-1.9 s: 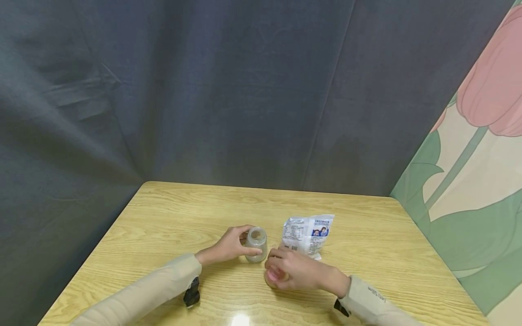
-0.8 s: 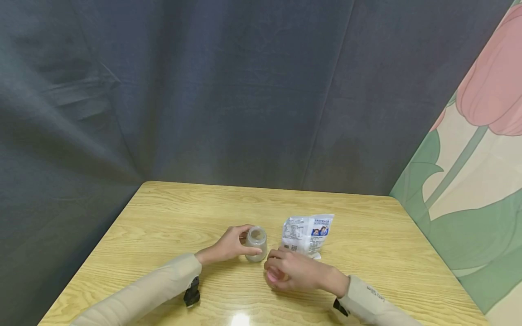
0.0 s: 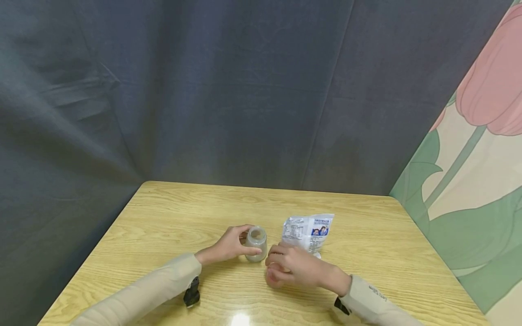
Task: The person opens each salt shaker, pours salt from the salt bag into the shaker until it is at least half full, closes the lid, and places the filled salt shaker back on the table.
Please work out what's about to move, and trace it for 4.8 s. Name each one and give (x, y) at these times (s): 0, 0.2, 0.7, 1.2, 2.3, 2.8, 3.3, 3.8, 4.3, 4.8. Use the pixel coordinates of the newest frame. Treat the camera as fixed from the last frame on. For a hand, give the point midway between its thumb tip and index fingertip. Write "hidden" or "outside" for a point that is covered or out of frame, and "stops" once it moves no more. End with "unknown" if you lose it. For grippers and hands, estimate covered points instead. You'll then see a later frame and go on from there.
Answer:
right hand: (273, 270) (274, 269) (275, 266) (278, 263) (285, 240) (288, 227) (297, 216) (315, 211) (326, 214) (316, 227)

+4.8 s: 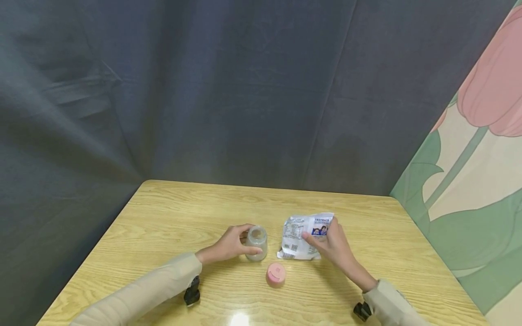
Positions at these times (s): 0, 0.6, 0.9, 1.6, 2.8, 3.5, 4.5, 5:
white printed salt bag: (306, 237) (306, 237) (306, 237) (306, 236) (306, 237) (302, 234) (298, 228) (300, 221)
right hand: (317, 227) (319, 228) (315, 234) (312, 245) (309, 248) (309, 247) (309, 241) (311, 233)

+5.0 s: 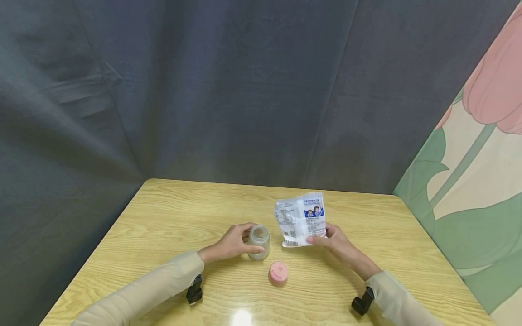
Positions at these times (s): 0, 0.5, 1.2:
white printed salt bag: (302, 220) (305, 205) (302, 202)
right hand: (313, 232) (318, 218) (318, 214)

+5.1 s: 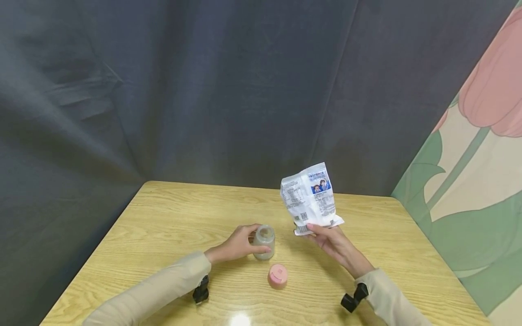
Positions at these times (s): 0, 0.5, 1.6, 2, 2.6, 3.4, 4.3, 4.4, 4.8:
white printed salt bag: (310, 200) (309, 202) (308, 207) (307, 208) (306, 208) (302, 210) (300, 212) stops

